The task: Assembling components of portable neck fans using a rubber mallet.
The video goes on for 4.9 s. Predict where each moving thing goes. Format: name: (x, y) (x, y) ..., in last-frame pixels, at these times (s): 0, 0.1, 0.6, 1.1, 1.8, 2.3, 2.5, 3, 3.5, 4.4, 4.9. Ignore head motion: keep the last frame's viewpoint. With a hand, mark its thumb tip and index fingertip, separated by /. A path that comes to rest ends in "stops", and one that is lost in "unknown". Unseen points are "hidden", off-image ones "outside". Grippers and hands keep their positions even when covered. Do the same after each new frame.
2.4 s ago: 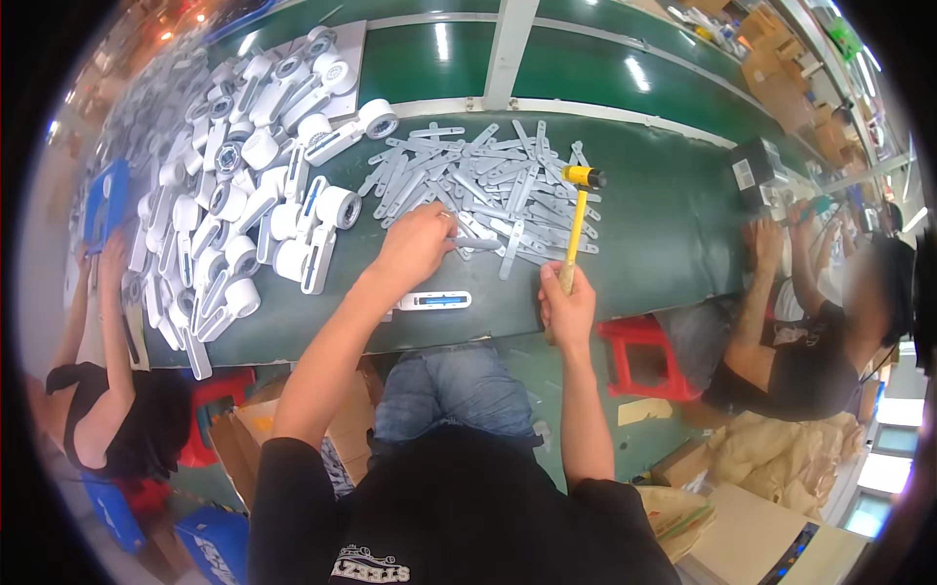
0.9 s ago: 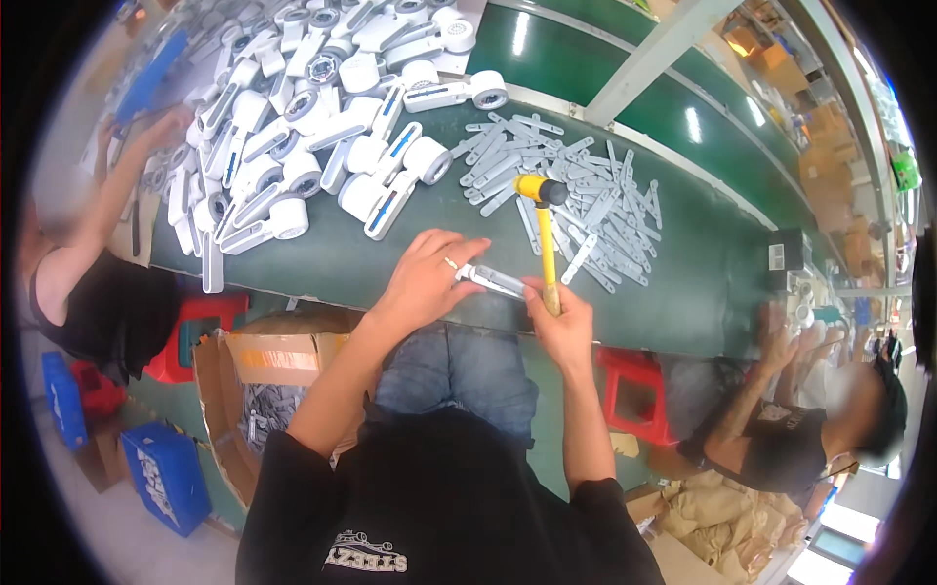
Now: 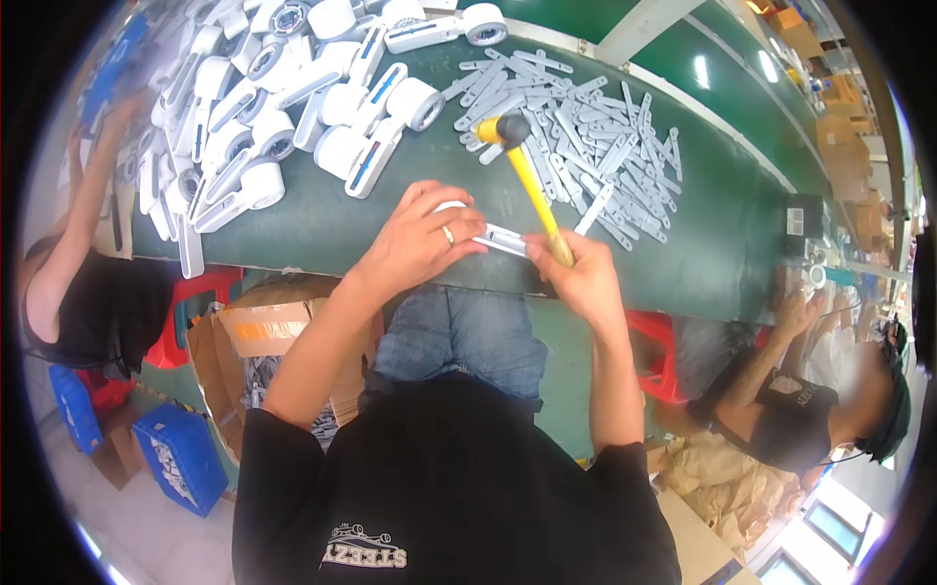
yellow-handled rubber mallet: (533, 187) (544, 180) (559, 195) (551, 176) (576, 282) (580, 273) (598, 275) (572, 258) (544, 264) (614, 218) (624, 205)
white handheld fan body: (483, 233) (486, 233) (487, 231) (485, 222) (486, 215) (490, 226) (506, 213) (503, 203) (494, 206) (502, 192) (244, 201)
gray plastic cover strip: (502, 238) (506, 239) (509, 238) (508, 228) (510, 225) (510, 237) (498, 252) (478, 221) (464, 215) (468, 200) (223, 245)
left hand: (478, 249)/(483, 227) (480, 249)/(481, 228) (478, 243)/(494, 222) (492, 239)/(505, 229) (489, 231)/(505, 220) (484, 236)/(507, 221) (481, 230)/(511, 235) (459, 243)/(474, 223) (446, 230)/(431, 162) (447, 216)/(406, 147) (222, 271)/(201, 253)
right hand: (532, 249)/(529, 244) (533, 250)/(530, 239) (530, 244)/(521, 238) (524, 234)/(519, 224) (563, 352)/(578, 308) (572, 336)/(577, 299) (591, 341)/(591, 297) (559, 343)/(569, 295) (544, 364)/(550, 312) (600, 288)/(604, 253) (591, 250)/(608, 219)

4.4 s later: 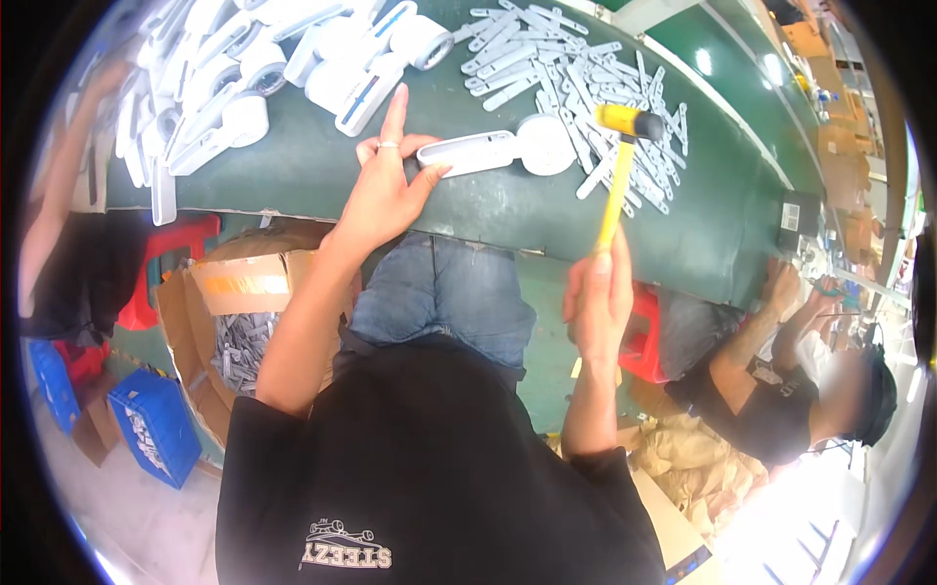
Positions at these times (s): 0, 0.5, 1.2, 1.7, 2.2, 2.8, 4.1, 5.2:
yellow-handled rubber mallet: (619, 183) (626, 174) (621, 176) (680, 203) (675, 119) (684, 156) (496, 179) (735, 205)
white handheld fan body: (501, 148) (214, 146) hidden hidden hidden hidden hidden hidden
gray plastic cover strip: (466, 152) (198, 190) hidden hidden hidden hidden hidden hidden
gray plastic cover strip: hidden hidden hidden hidden hidden hidden (485, 219) (699, 206)
left hand: (442, 168)/(405, 92) (195, 219)/(175, 200) (122, 80)/(108, 82) (422, 163)/(430, 116) (422, 164)/(425, 128) (416, 168)/(424, 138) (247, 336)/(232, 341) (230, 230)/(185, 238)
right hand: (601, 253)/(604, 219) (589, 215)/(607, 186) (577, 217)/(590, 194) (648, 236)/(672, 226) (667, 165)/(672, 153) (641, 182)/(631, 181) (510, 229)/(509, 233) (703, 224)/(700, 227)

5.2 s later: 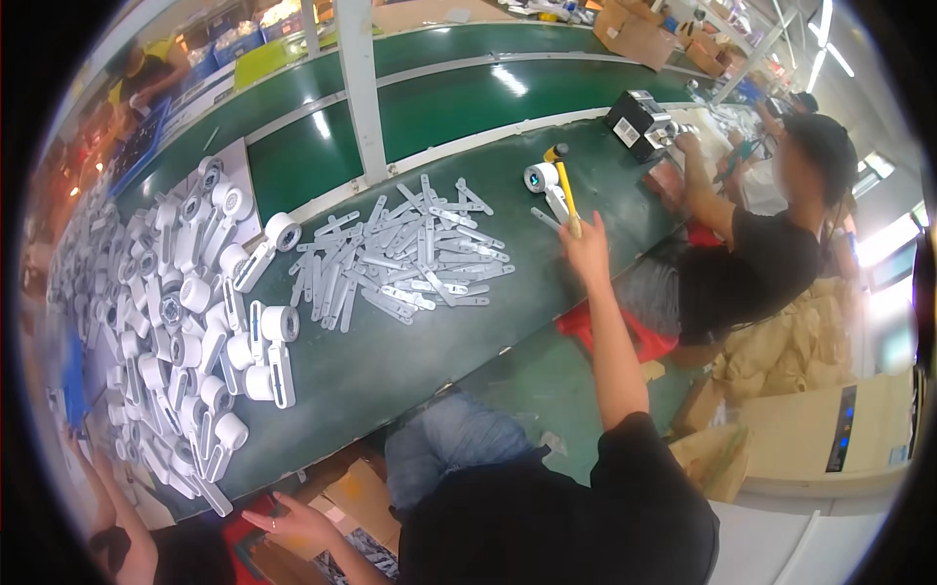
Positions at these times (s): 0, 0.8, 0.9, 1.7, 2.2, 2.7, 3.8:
yellow-handled rubber mallet: (565, 187) (386, 358) (388, 353) (438, 288) (466, 278) (463, 281) (397, 313)
white handheld fan body: (550, 192) (391, 365) (389, 366) (398, 365) (398, 364) (396, 363) (407, 358)
gray plastic cover strip: (545, 219) (400, 391) (403, 389) (416, 344) (430, 338) (428, 346) (399, 362)
left hand: (272, 495)/(245, 515) (369, 388)/(351, 362) (370, 386)/(352, 361) (378, 381)/(377, 361) (378, 382)/(377, 363) (378, 383)/(377, 362) (382, 380)/(373, 369)
right hand: (558, 228)/(561, 230) (418, 385)/(421, 380) (423, 380)/(427, 376) (438, 348)/(436, 342) (451, 341)/(447, 336) (450, 340)/(445, 338) (412, 358)/(409, 353)

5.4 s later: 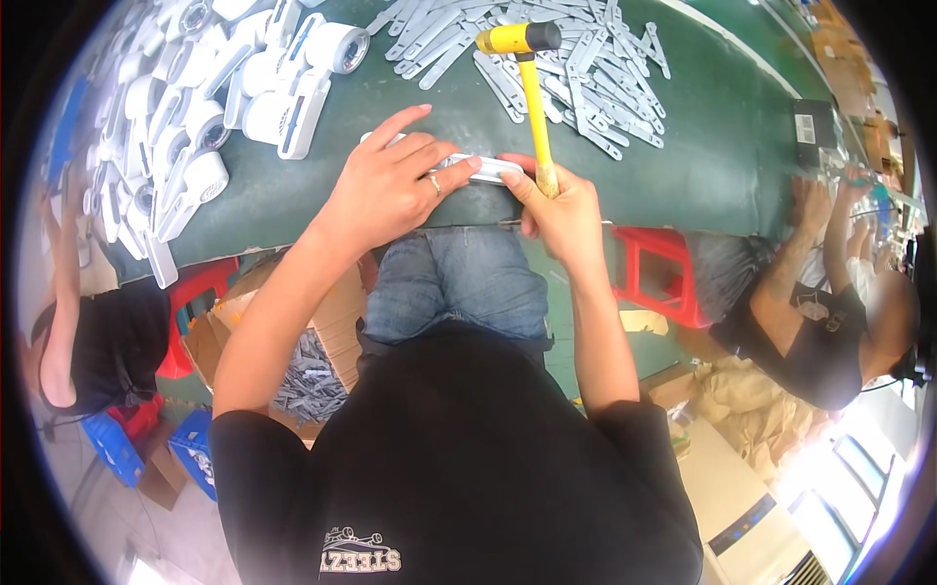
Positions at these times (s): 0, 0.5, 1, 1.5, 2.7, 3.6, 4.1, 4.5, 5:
yellow-handled rubber mallet: (534, 110) (548, 111) (574, 214) (555, 220) (500, 176) (486, 172) (483, 171) (455, 188) (612, 161)
white handheld fan body: (457, 164) (453, 176) (459, 185) (462, 188) (402, 163) (389, 160) (393, 160) (389, 163) (397, 154)
gray plastic cover strip: (486, 168) (482, 177) (485, 186) (488, 190) (383, 178) (372, 174) (378, 172) (357, 185) (369, 174)
left hand: (456, 179)/(477, 166) (456, 174)/(478, 163) (458, 172)/(486, 163) (460, 174)/(488, 163) (397, 178)/(399, 153) (396, 173)/(400, 152) (398, 175)/(401, 154) (403, 177)/(325, 110) (394, 170)/(327, 108)
right hand: (501, 179)/(504, 166) (519, 181)/(522, 165) (566, 298)/(576, 247) (565, 296)/(577, 245) (531, 275)/(539, 216) (516, 266)/(522, 207) (519, 271)/(525, 214) (503, 284)/(503, 223) (567, 226)/(597, 196)

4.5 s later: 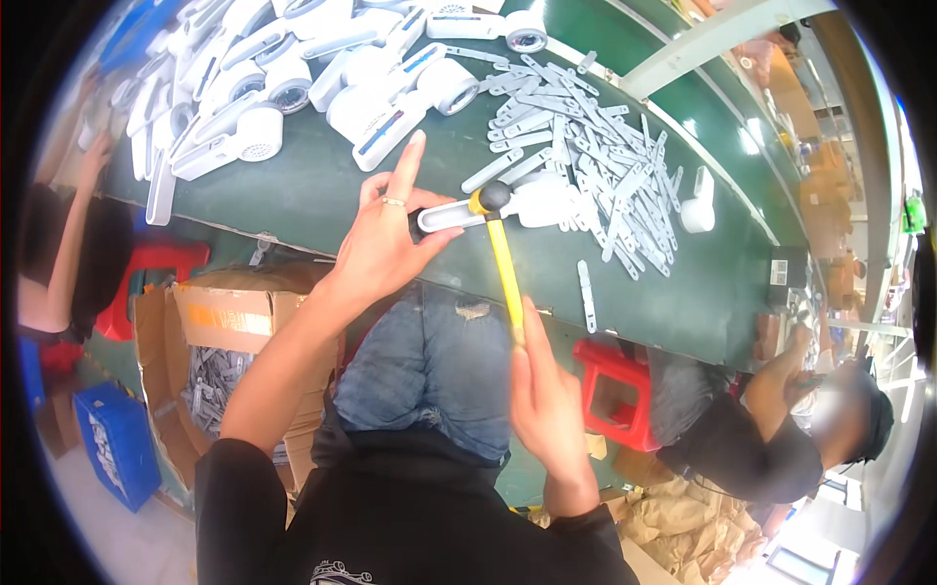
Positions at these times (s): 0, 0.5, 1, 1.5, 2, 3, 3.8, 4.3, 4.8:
yellow-handled rubber mallet: (505, 263) (630, 279) (631, 229) (641, 236) (651, 236) (750, 248) (729, 301) (699, 267) (584, 188)
white handheld fan body: (501, 209) (508, 205) (263, 211) (115, 169) (84, 158) hidden hidden hidden hidden
gray plastic cover strip: (454, 216) (470, 212) (237, 243) (114, 189) (88, 173) hidden hidden hidden hidden
white handheld fan body: (700, 203) (700, 203) (700, 203) (700, 203) (700, 203) (700, 203) (641, 195) (470, 225) (479, 228)
gray plastic cover strip: (587, 295) (587, 295) (589, 264) (597, 271) (581, 314) (743, 239) (718, 278) (642, 284) (514, 243)
left hand: (451, 236)/(417, 137) (445, 226)/(420, 136) (265, 259)/(249, 237) (121, 191)/(108, 191) (223, 232)/(209, 199) (560, 240)/(575, 206) (607, 168)/(619, 158) (441, 190)/(442, 192) (483, 248)/(496, 188)
right hand: (524, 366)/(539, 309) (578, 329)/(608, 308) (602, 287)/(605, 291) (604, 288)/(606, 291) (603, 292)/(609, 276) (715, 254)/(706, 256) (692, 293)/(678, 289) (639, 295)/(630, 287) (545, 256)/(539, 246)

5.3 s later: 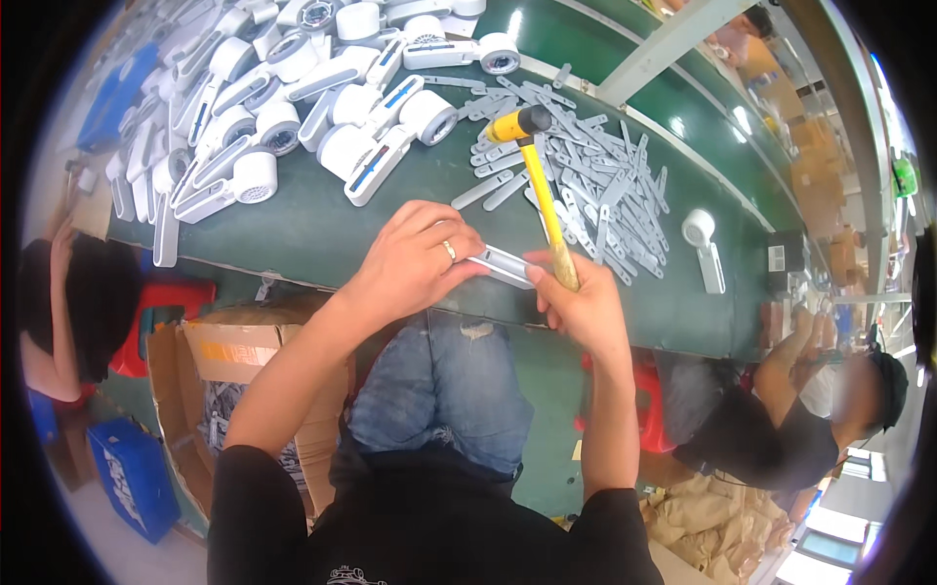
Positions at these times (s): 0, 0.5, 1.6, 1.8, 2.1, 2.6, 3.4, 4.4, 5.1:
yellow-handled rubber mallet: (542, 195) (552, 217) (565, 330) (556, 330) (578, 338) (607, 333) (584, 324) (504, 330) (638, 221)
white handheld fan body: (476, 254) (478, 255) (490, 258) (492, 260) (495, 258) (527, 268) (518, 259) (523, 262) (371, 253)
gray plastic cover strip: (502, 265) (503, 265) (513, 267) (514, 270) (518, 268) (508, 306) (488, 264) (493, 268) (338, 278)
left hand: (476, 269)/(475, 251) (472, 267)/(484, 243) (483, 264)/(508, 260) (482, 265)/(508, 259) (483, 267)/(509, 260) (505, 288)/(528, 294) (464, 281)/(479, 266) (467, 286)/(441, 183) (321, 308)/(313, 285)
right hand: (531, 272)/(526, 263) (526, 267)/(513, 266) (570, 403)/(570, 364) (566, 404)/(564, 363) (558, 408)/(565, 364) (599, 405)/(597, 358) (555, 403)/(573, 354) (520, 403)/(527, 352) (622, 277)/(625, 251)

